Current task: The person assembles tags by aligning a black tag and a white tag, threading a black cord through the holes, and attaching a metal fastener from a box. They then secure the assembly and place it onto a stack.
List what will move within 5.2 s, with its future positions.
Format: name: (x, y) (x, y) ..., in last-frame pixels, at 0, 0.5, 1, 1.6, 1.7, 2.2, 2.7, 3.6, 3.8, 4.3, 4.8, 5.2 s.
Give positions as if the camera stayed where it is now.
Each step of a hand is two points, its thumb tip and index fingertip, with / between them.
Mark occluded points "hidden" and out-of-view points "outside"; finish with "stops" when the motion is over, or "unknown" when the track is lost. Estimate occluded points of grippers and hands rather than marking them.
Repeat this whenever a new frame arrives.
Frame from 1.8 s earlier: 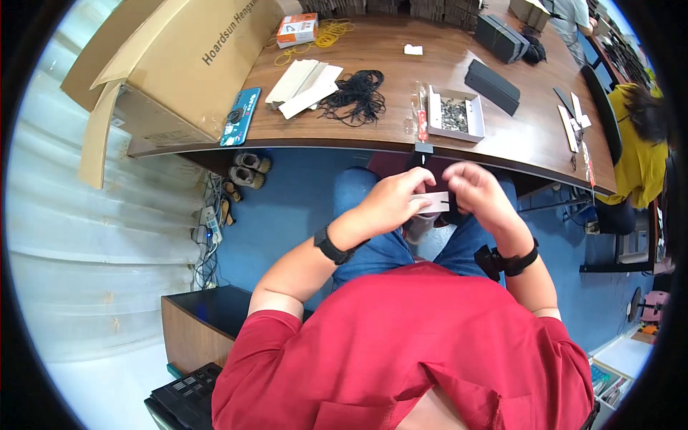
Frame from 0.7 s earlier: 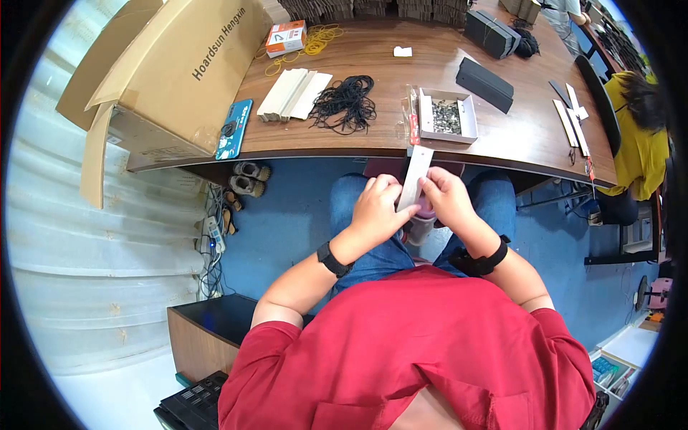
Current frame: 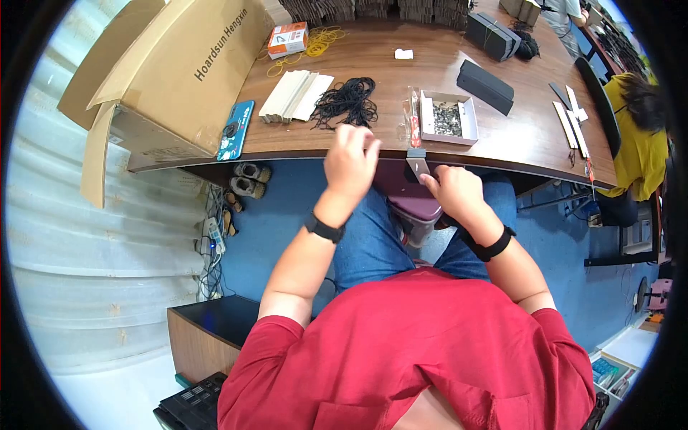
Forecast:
thin black cord: (350, 124) (386, 150) (397, 166) (413, 178) (412, 178) (406, 173) (427, 168) (416, 154) (416, 155) (410, 150) (418, 152) (422, 156)
small metal fastener: hidden hidden hidden hidden hidden hidden hidden hidden hidden (439, 108) (424, 150) (425, 154)
left hand: (378, 140)/(370, 142) (380, 139)/(379, 141) (382, 153)/(386, 150) (410, 178)/(413, 177) (406, 176)/(407, 176) (364, 170)/(366, 170) (421, 167)/(426, 176) (412, 156)/(412, 155) (414, 154)/(413, 155) (410, 150)/(410, 149) (415, 155)/(414, 151) (418, 160)/(421, 154)
right hand: (428, 179)/(441, 182) (406, 181)/(403, 170) (410, 165)/(408, 167) (416, 182)/(416, 176) (418, 180)/(420, 172) (442, 179)/(441, 180) (435, 168)/(431, 158) (435, 125)/(441, 122) (434, 129)/(440, 126) (439, 117)/(442, 117) (429, 148)/(424, 138) (427, 156)/(424, 144)

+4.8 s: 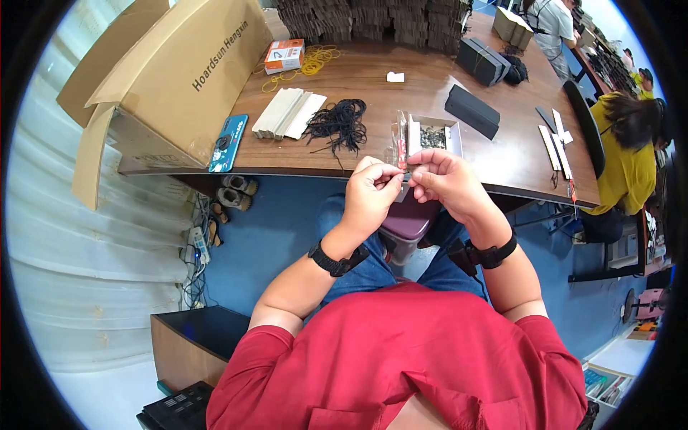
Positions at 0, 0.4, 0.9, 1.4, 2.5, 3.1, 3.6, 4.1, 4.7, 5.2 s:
thin black cord: (404, 175) (408, 179) (402, 187) (369, 210) (399, 192) (402, 196) (402, 202) (408, 197) (403, 201) (398, 207)
left hand: (401, 179)/(400, 174) (404, 183)/(407, 178) (399, 186)/(399, 188) (348, 153)/(353, 153) (397, 193)/(398, 194) (400, 196)/(401, 196) (399, 201)/(400, 205) (400, 199)/(404, 202) (397, 200)/(401, 200) (400, 211)/(399, 206)
right hand: (414, 172)/(410, 163) (412, 180)/(410, 168) (406, 190)/(409, 188) (386, 235)/(381, 234) (405, 196)/(400, 174) (415, 195)/(404, 175) (416, 206)/(411, 192) (414, 203)/(416, 200) (405, 215)/(406, 211) (407, 210)/(409, 207)

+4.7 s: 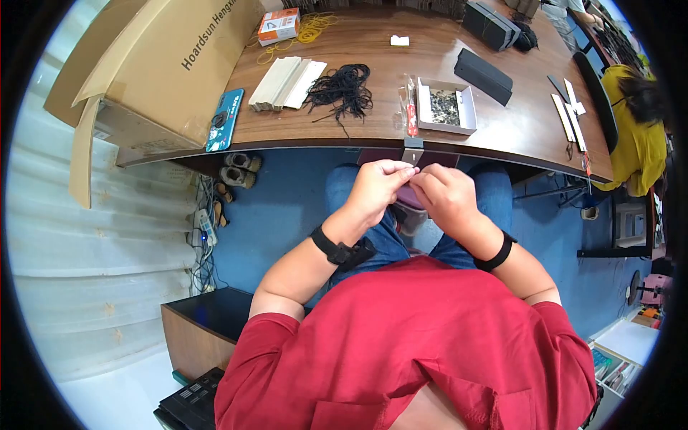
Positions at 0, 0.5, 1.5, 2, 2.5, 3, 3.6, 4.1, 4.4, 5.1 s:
left hand: (409, 169)/(414, 169) (412, 180)/(412, 175) (416, 171)/(415, 168) (409, 164)/(412, 164) (413, 168)/(418, 167) (416, 171)/(420, 167) (420, 172)/(420, 170) (416, 181)/(414, 181) (410, 178)/(407, 182) (405, 163)/(405, 157)
right hand: (419, 185)/(420, 181) (421, 180)/(423, 176) (420, 174)/(422, 173) (427, 168)/(429, 164) (429, 172)/(433, 168) (435, 180)/(437, 176) (434, 177)/(437, 173) (421, 187)/(419, 174) (417, 177)/(417, 175) (422, 162)/(423, 162)

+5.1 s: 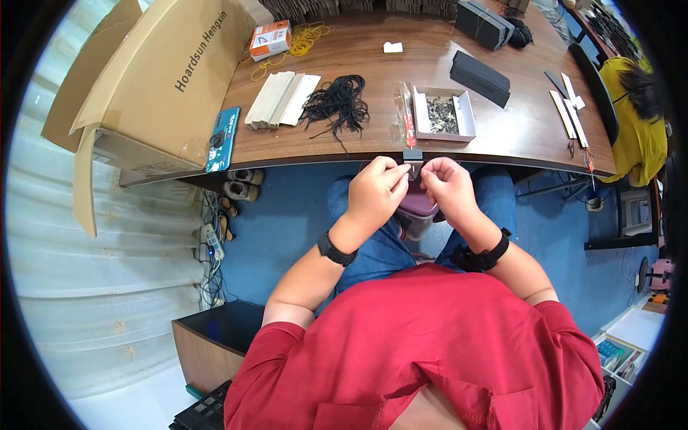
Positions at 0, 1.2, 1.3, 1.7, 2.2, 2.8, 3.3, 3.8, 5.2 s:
black and white card tag: (414, 171) (414, 171) (414, 171) (411, 175) (410, 180) (407, 186) (403, 190) hidden (445, 220)
thin black cord: (415, 172) (412, 176) (412, 177) (411, 179) (409, 185) (409, 192) (403, 188) (390, 192) (462, 196)
left hand: (404, 176)/(404, 171) (409, 182)/(415, 182) (410, 182)/(416, 183) (408, 184)/(413, 184) (407, 190)/(412, 192) (405, 196)/(409, 200) (385, 197)/(387, 205) (394, 193)/(402, 196) (434, 232)/(446, 216)
right hand: (422, 173)/(423, 173) (420, 174)/(419, 167) (418, 177)/(417, 169) (417, 177)/(421, 164) (413, 176)/(418, 170) (411, 175)/(413, 174) (439, 167)/(431, 170) (400, 216)/(393, 187) (488, 143)/(487, 154)

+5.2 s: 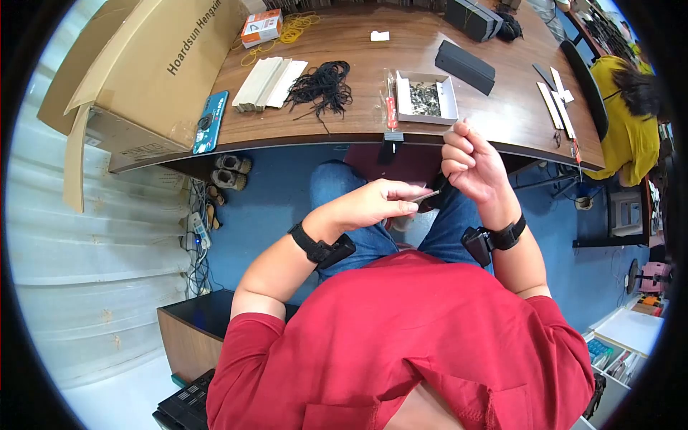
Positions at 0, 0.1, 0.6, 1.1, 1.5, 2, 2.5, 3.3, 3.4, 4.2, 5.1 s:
black and white card tag: (424, 197) (413, 188) (421, 181) (546, 99) stops
black and white card tag: hidden hidden hidden hidden hidden hidden (252, 91) (394, 176) (394, 174) (393, 157) (388, 152)
thin black cord: (443, 177) (440, 175) (477, 152) (512, 129) (537, 112) stops
left hand: (413, 209)/(426, 195) (414, 207)/(422, 183) (406, 196)/(424, 153) (272, 105)/(262, 94) (272, 100)/(271, 98) (265, 102)/(258, 104) (260, 105)/(254, 114) (381, 197)/(376, 195) (379, 175)/(376, 166) (381, 155)/(374, 155) (251, 47)/(256, 40)
right hand: (468, 122)/(466, 131) (480, 119)/(479, 132) (431, 181)/(435, 171) (549, 105)/(566, 96) (486, 128)/(488, 111) (484, 130)/(483, 124) (484, 130)/(481, 124) (396, 179)/(397, 179) (394, 179)/(397, 179) (393, 165)/(407, 174) (429, 93)/(432, 92)

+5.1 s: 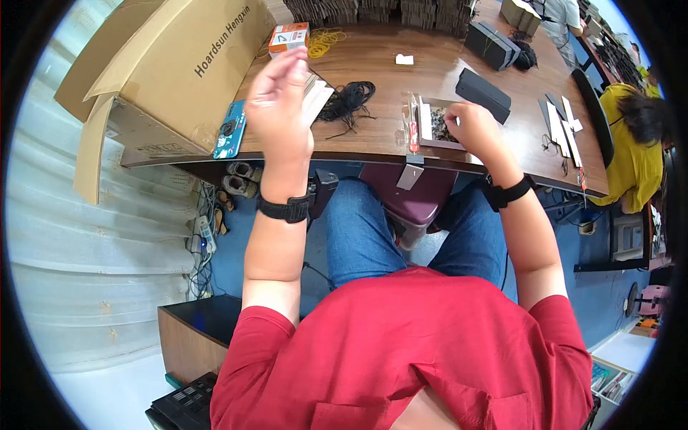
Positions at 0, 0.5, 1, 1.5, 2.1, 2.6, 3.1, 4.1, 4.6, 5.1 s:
thin black cord: (319, 78) (290, 86) (415, 152) (416, 153) (415, 161) (413, 157) (368, 177) (418, 167) stops
small metal fastener: hidden (460, 108) (425, 152) (421, 154) (419, 161) (413, 155) (402, 193) hidden hidden hidden
left hand: (297, 63)/(302, 56) (272, 87)/(265, 70) (410, 155)/(414, 146) (414, 159)/(418, 152) (410, 161)/(411, 162) (408, 157)/(409, 157) (288, 113)/(294, 112) (415, 171)/(415, 172) (416, 171)/(414, 170) (405, 162)/(413, 165)
right hand: (451, 120)/(453, 120) (459, 107)/(461, 103) (439, 148)/(426, 122) (430, 154)/(418, 129) (424, 167)/(425, 160) (417, 180)/(413, 156) (432, 201)/(428, 203) (428, 171)/(424, 164) (429, 171)/(427, 158) (427, 180)/(432, 178)

